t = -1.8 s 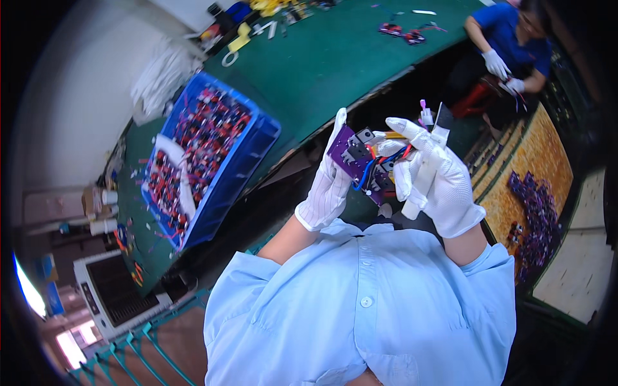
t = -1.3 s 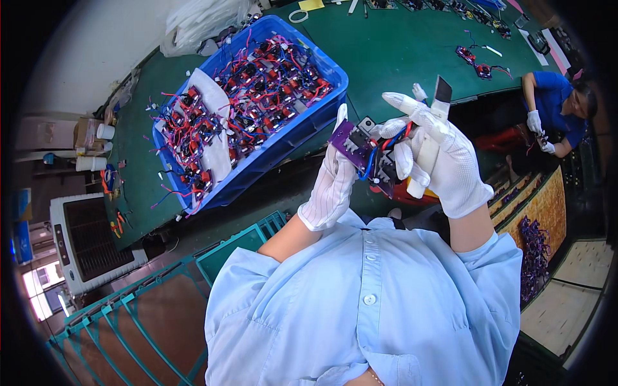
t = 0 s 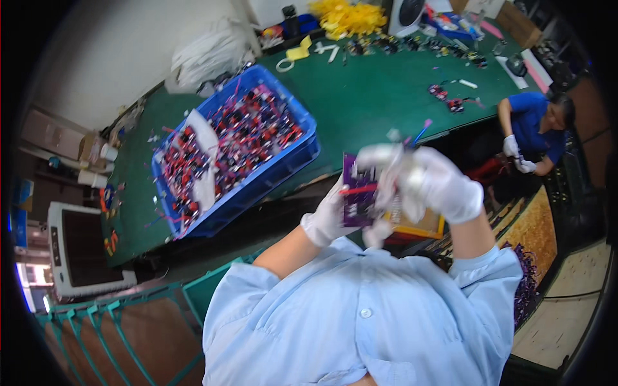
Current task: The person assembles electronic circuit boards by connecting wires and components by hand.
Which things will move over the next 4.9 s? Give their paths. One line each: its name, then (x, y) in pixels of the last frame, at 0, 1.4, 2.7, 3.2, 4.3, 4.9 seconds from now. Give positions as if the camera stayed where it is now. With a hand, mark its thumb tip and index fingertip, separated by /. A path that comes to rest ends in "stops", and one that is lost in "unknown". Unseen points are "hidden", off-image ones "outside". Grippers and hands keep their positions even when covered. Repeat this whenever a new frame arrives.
purple circuit board with wires: (365, 190) (355, 191) (374, 187) (371, 193) (406, 197) (402, 204)
white utility knife: (391, 198) (394, 203) hidden (443, 204) (417, 210) hidden
left hand: (353, 191)/(377, 171) (346, 179)/(343, 165) (362, 181)/(366, 187) (347, 163)/(385, 181) (395, 173)/(401, 188) (399, 189)/(387, 169)
right hand: (400, 189)/(369, 182) (394, 190)/(383, 180) (372, 202)/(371, 190) (432, 196)/(427, 187) (406, 213)/(410, 191) (400, 216)/(405, 209)

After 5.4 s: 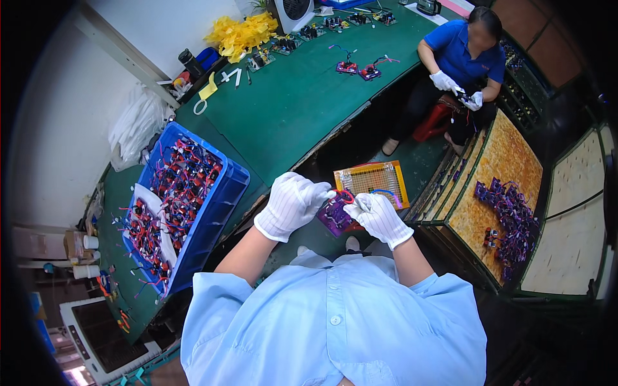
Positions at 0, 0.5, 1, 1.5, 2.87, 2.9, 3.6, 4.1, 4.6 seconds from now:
purple circuit board with wires: (339, 213) (353, 211) (348, 227) (325, 196) (373, 220) (372, 218) (321, 257) (269, 221) (307, 221)
left hand: (325, 197)/(325, 186) (307, 186)/(312, 177) (310, 191)/(312, 196) (301, 190)/(337, 195) (342, 187)/(373, 190) (334, 187)/(369, 186) (321, 218)/(346, 235) (248, 195)/(260, 181) (268, 188)/(294, 178)
right hand: (345, 212)/(357, 212) (361, 206)/(376, 208) (349, 224)/(365, 222) (341, 211)/(352, 210) (408, 194)/(404, 197) (416, 184)/(407, 190) (314, 210)/(317, 204) (266, 243)/(259, 199) (314, 224)/(303, 201)

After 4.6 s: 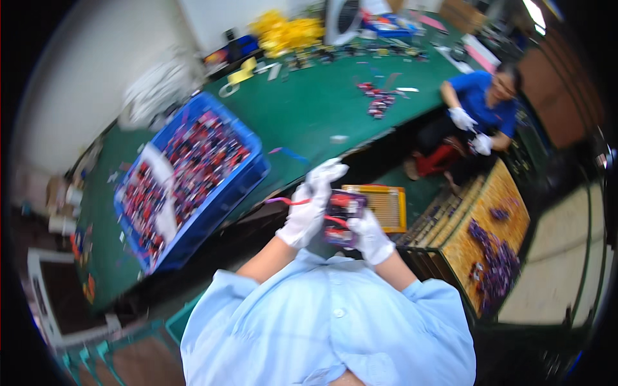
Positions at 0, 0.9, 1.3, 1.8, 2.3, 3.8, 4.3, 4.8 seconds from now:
purple circuit board with wires: (343, 218) (341, 196) (336, 200) (336, 200) (326, 208) (340, 217) (332, 216) (334, 199)
white utility knife: hidden hidden hidden (356, 222) (391, 213) (378, 201) (374, 197) (375, 212)
left hand: (320, 177)/(340, 175) (362, 221)/(356, 229) (361, 217)/(355, 221) (310, 194)/(319, 180) (297, 194)/(331, 195) (323, 200)/(321, 194) (304, 204)/(305, 184) (326, 208)/(310, 174)
right hand: (348, 222)/(335, 200) (346, 199)/(343, 202) (338, 204)/(334, 207) (349, 207)/(341, 203) (372, 205)/(365, 191) (350, 203)/(354, 200) (346, 208)/(348, 187) (352, 214)/(348, 187)

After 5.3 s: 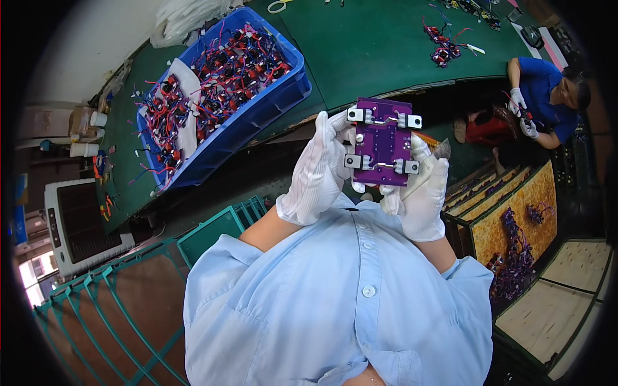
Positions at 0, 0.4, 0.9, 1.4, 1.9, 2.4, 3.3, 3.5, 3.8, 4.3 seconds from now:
purple circuit board with wires: (382, 142) (389, 146) (400, 171) (392, 190) (391, 191) (389, 193) (202, 160) (199, 160) (201, 158) (199, 138)
white utility knife: (427, 168) (429, 174) (444, 180) (439, 224) (442, 224) (443, 191) (370, 140) (326, 132) (306, 130) (301, 120)
left hand: (327, 117)/(361, 117) (322, 117)/(365, 120) (375, 139)/(385, 129) (378, 160)/(393, 156) (371, 166)/(385, 153) (308, 166)/(394, 154) (188, 162)/(181, 156) (184, 157)/(186, 143) (191, 160)/(186, 153) (194, 143)/(187, 154)
right hand: (442, 153)/(399, 133) (457, 161)/(406, 139) (435, 183)/(417, 155) (436, 229)/(428, 200) (438, 228)/(430, 206) (440, 196)/(432, 183) (367, 138)/(362, 134) (321, 125)/(320, 123) (301, 123)/(302, 123) (295, 112)/(297, 114)

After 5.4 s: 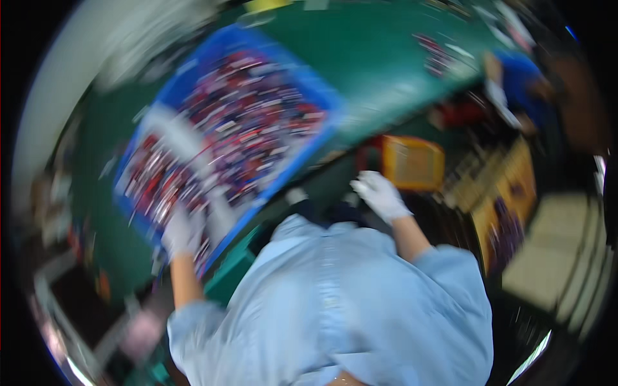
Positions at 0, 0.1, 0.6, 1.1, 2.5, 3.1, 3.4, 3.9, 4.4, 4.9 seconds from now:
white utility knife: hidden hidden hidden hidden (412, 210) (426, 209) (439, 216) (476, 214) (452, 224) (449, 190)
purple circuit board with wires: hidden hidden (489, 236) (484, 235) (372, 252) (385, 257) (392, 252) (444, 251) (434, 251) (438, 194)
left hand: (199, 209)/(185, 211) (187, 213)/(170, 208) (147, 210)/(128, 187) (356, 163)/(337, 140) (335, 224)/(355, 190) (361, 244)/(309, 202) (376, 238)/(357, 179) (421, 231)/(416, 194) (425, 220)/(428, 211) (431, 190)/(435, 151)
right hand: (355, 186)/(360, 180) (371, 194)/(377, 192) (466, 241)/(462, 242) (487, 232)/(483, 232) (402, 212)/(374, 204) (424, 193)/(391, 183) (439, 200)/(407, 193) (475, 214)/(448, 198) (445, 220)/(430, 210) (455, 167)/(436, 155)

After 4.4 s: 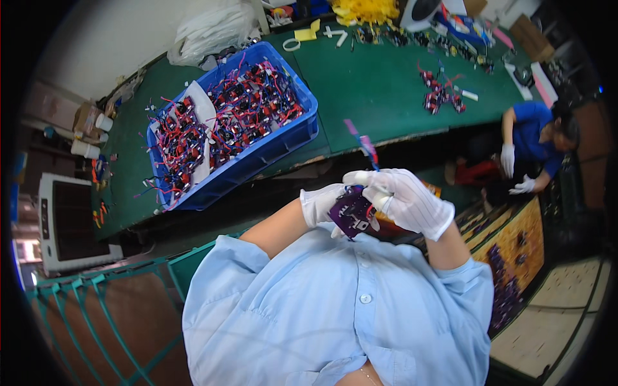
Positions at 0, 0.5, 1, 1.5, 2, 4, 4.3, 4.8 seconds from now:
white utility knife: (384, 198) (395, 175) (383, 171) (401, 166) hidden hidden (432, 193) (421, 190)
purple circuit board with wires: (353, 212) (365, 156) (339, 193) (359, 166) (349, 184) (413, 189) (401, 206) (404, 211)
left hand: (367, 203)/(377, 202) (367, 161)/(366, 119) (359, 154)/(376, 177) (324, 128)/(352, 156) (360, 160)/(368, 161) (387, 167)/(400, 163) (348, 148)/(367, 182) (391, 190)/(384, 203)
right hand: (374, 187)/(359, 176) (399, 148)/(382, 137) (369, 170)/(352, 150) (382, 163)/(383, 163) (361, 194)/(354, 174) (382, 194)/(406, 160) (412, 197)/(407, 166) (420, 199)/(399, 171)

